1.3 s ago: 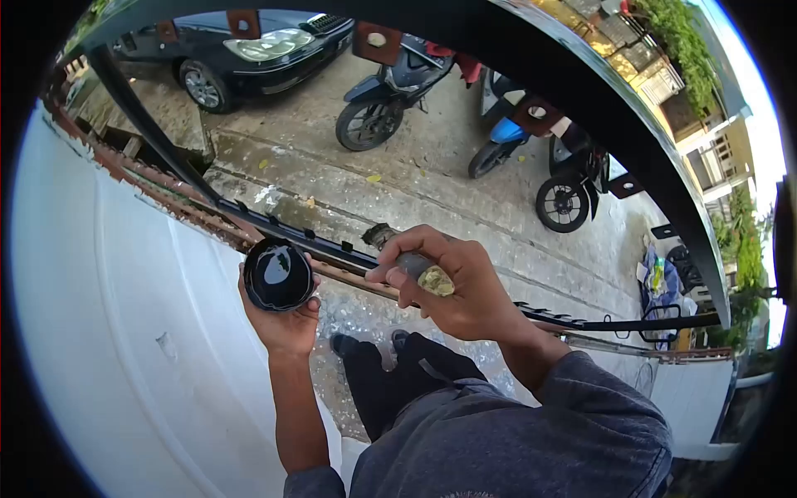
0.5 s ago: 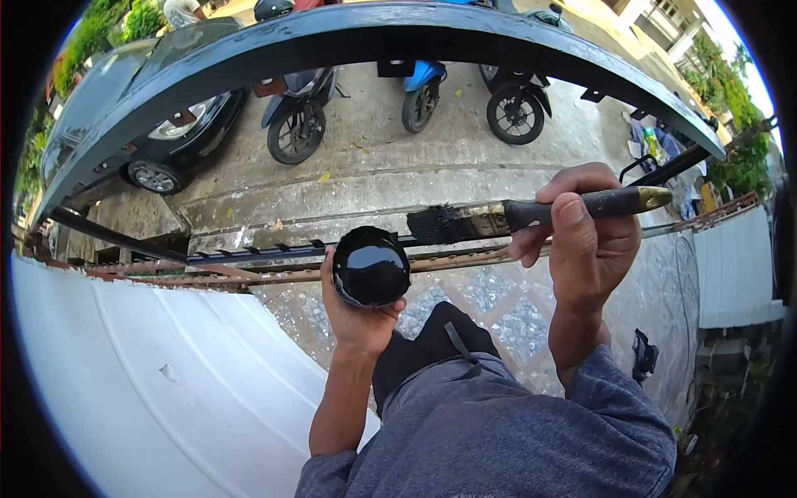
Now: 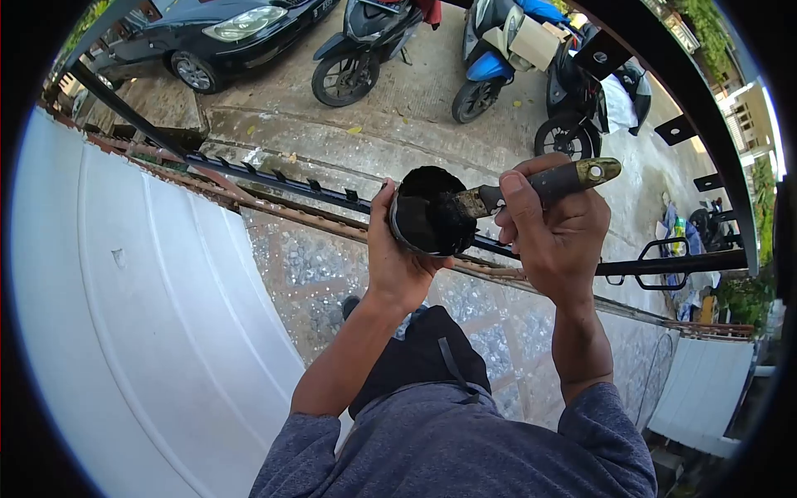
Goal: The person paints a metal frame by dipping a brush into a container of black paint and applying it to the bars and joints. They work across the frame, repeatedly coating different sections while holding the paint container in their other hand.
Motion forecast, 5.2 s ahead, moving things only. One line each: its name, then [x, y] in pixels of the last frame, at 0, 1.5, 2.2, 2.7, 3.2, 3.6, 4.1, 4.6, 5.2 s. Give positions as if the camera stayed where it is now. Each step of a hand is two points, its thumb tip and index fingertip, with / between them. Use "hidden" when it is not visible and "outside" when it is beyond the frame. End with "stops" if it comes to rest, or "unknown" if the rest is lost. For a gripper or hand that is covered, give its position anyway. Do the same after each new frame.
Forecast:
small black paint container: [431, 213] [418, 67] [436, 36] [440, 31] [446, 35] [496, 65] [579, 163] [647, 239] [681, 251]
paintbrush with gray handle: [513, 192] [534, 86] [556, 51] [550, 52] [543, 58] [665, 173] [686, 248] [713, 299] [712, 319]
left hand: [382, 185]/[439, 186] [366, 44]/[436, 55] [393, 10]/[457, 23] [403, 5]/[467, 19] [421, 13]/[478, 32] [482, 39]/[534, 67] [562, 121]/[600, 159] [642, 192]/[662, 229] [684, 228]/[690, 260]
right hand: [509, 179]/[508, 184] [535, 130]/[547, 92] [557, 78]/[578, 51] [556, 84]/[567, 47] [545, 89]/[560, 59] [663, 213]/[678, 183] [695, 251]/[693, 240] [715, 293]/[714, 288] [711, 323]/[715, 316]

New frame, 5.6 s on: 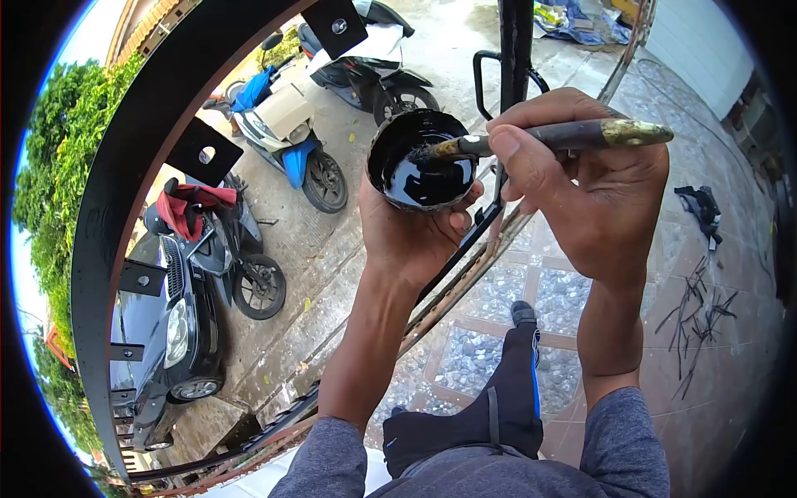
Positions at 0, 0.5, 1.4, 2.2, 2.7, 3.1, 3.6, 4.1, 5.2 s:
small black paint container: [422, 161] [406, 154] [408, 71] [397, 80] [378, 88] [390, 82] [425, 118] [397, 122] [379, 103]
paintbrush with gray handle: [523, 139] [515, 150] [540, 32] [507, 7] outside [496, 6] [512, 60] [503, 105] [478, 93]
left hand: [386, 147]/[447, 136] [391, 137]/[446, 118] [388, 62]/[443, 48] [378, 72]/[426, 54] [376, 70]/[415, 54] [383, 65]/[436, 54] [386, 111]/[443, 96] [368, 117]/[426, 101] [356, 94]/[417, 75]
right hand: [505, 142]/[499, 126] [538, 182]/[532, 153] [577, 67]/[546, 29] [530, 31]/outside [504, 37]/[525, 11] [495, 51]/[515, 23] [498, 48]/[501, 58] [543, 102]/[534, 87] [521, 112]/[504, 79]

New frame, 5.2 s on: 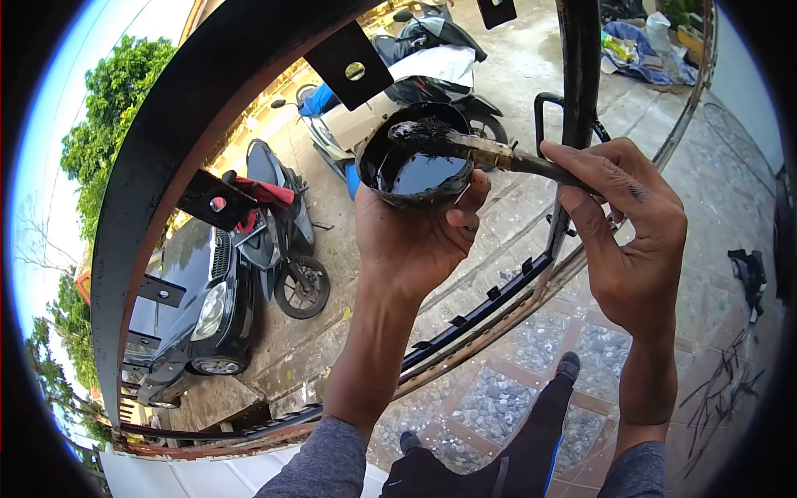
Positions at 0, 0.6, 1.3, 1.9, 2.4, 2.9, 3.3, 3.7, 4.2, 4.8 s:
small black paint container: [415, 156] [359, 142] [374, 133] [424, 121] [412, 132] [436, 139] [436, 139] [423, 141] [410, 154] [308, 217]
paintbrush with gray handle: [523, 162] [500, 66] [511, 47] [624, 29] [624, 40] [624, 39] [614, 36] [659, 67] [578, 93] [307, 237]
left hand: [390, 142]/[460, 125] [342, 133]/[409, 106] [353, 124]/[423, 98] [403, 109]/[460, 92] [391, 119]/[452, 106] [417, 132]/[468, 122] [421, 135]/[467, 123] [402, 126]/[462, 118] [398, 144]/[450, 127] [297, 204]/[353, 181]
right hand: [572, 190]/[555, 148] [544, 116]/[523, 69] [558, 79]/[543, 45] [643, 60]/[640, 39] [623, 82]/[634, 52] [637, 61]/[613, 45] [621, 52]/[594, 35] [665, 96]/[645, 71] [590, 133]/[577, 98] [344, 299]/[333, 231]

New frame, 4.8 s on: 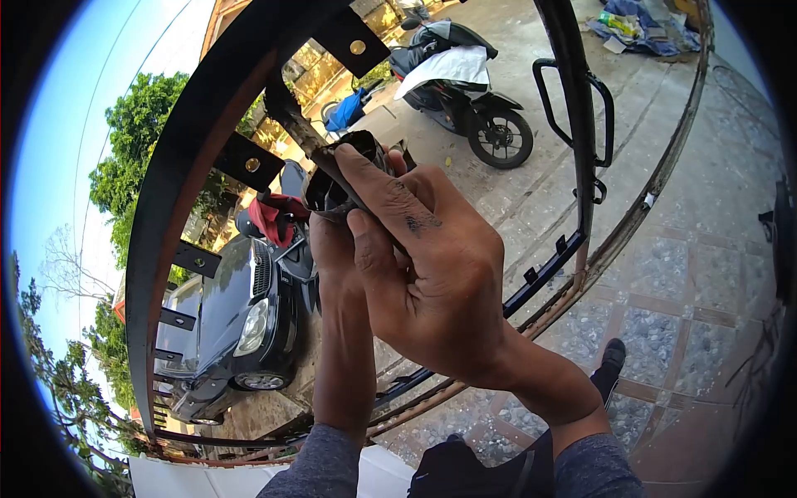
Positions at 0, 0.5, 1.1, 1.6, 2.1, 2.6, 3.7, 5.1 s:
small black paint container: [334, 181] [349, 174] [324, 204] [302, 227] [297, 232] [293, 232] [293, 241] [331, 234]
paintbrush with gray handle: [326, 162] [418, 110] [337, 148] [306, 186] [290, 202] [298, 219] [328, 159] [386, 270]
left hand: [323, 171]/[372, 146] [332, 171]/[382, 146] [310, 191]/[356, 169] [284, 221]/[324, 196] [281, 223]/[325, 195] [274, 228]/[311, 206] [275, 233]/[315, 210] [309, 227]/[348, 200]
right hand: [362, 222]/[346, 152] [463, 137]/[424, 97] [357, 186]/[345, 148] [327, 223]/[317, 181] [313, 230]/[312, 176] [322, 252]/[315, 209] [354, 210]/[337, 151] [410, 297]/[399, 255]

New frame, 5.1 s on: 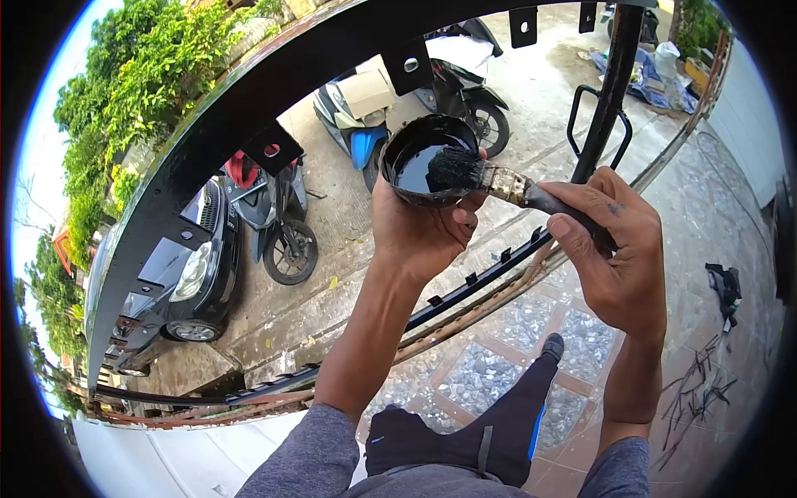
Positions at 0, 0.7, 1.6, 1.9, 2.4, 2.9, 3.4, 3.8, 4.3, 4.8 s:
small black paint container: [431, 161] [402, 145] [370, 149] [370, 151] [384, 144] [397, 141] [383, 173] [348, 188] [344, 200] [330, 199]
paintbrush with gray handle: [536, 197] [485, 104] [525, 101] [497, 93] [565, 86] [604, 89] [509, 121] [448, 113] [461, 156] [328, 236]
left hand: [406, 148]/[462, 135] [376, 132]/[439, 123] [353, 138]/[410, 127] [355, 139]/[410, 128] [369, 133]/[422, 125] [380, 129]/[436, 120] [362, 160]/[418, 149] [334, 175]/[380, 158] [328, 183]/[378, 184] [304, 189]/[359, 183]
right hand: [555, 220]/[553, 187] [507, 133]/[509, 100] [526, 140]/[531, 113] [515, 127]/[520, 100] [559, 115]/[569, 89] [594, 111]/[605, 95] [513, 157]/[524, 131] [443, 152]/[457, 124] [439, 193]/[458, 173] [358, 267]/[352, 237]

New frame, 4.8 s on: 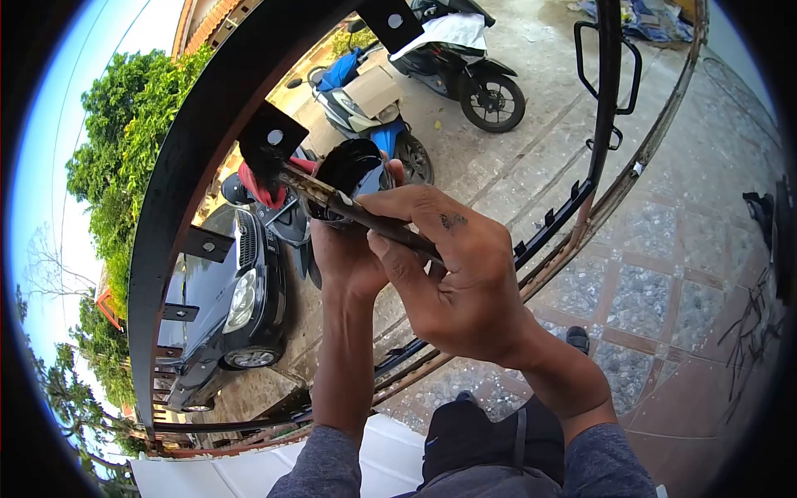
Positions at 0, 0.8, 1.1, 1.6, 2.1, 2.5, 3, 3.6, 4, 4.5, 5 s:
small black paint container: [349, 181] [348, 187] [343, 191] [371, 182] [497, 118] [483, 116] [475, 118] [380, 192] [315, 220] [325, 216] [327, 222]
paintbrush with gray handle: [346, 207] [478, 97] [311, 235] [564, 95] [644, 21] outside [646, 29] [501, 107] [339, 162] [397, 131] [387, 232]
left hand: [320, 177]/[376, 156] [325, 177]/[377, 153] [322, 194]/[363, 167] [352, 173]/[403, 150] [480, 107]/[517, 95] [464, 108]/[500, 95] [461, 111]/[492, 95] [366, 183]/[411, 159] [313, 235]/[353, 193] [307, 214]/[346, 184] [306, 214]/[346, 191]
right hand: [386, 236]/[372, 202] [476, 138]/[481, 108] [353, 250]/[337, 221] [578, 134]/[573, 103] [645, 41]/[644, 20] [585, 34]/[578, 2] [657, 50]/[652, 31] [527, 140]/[497, 102] [363, 217]/[363, 156] [407, 194]/[401, 136] [411, 259]/[406, 219]

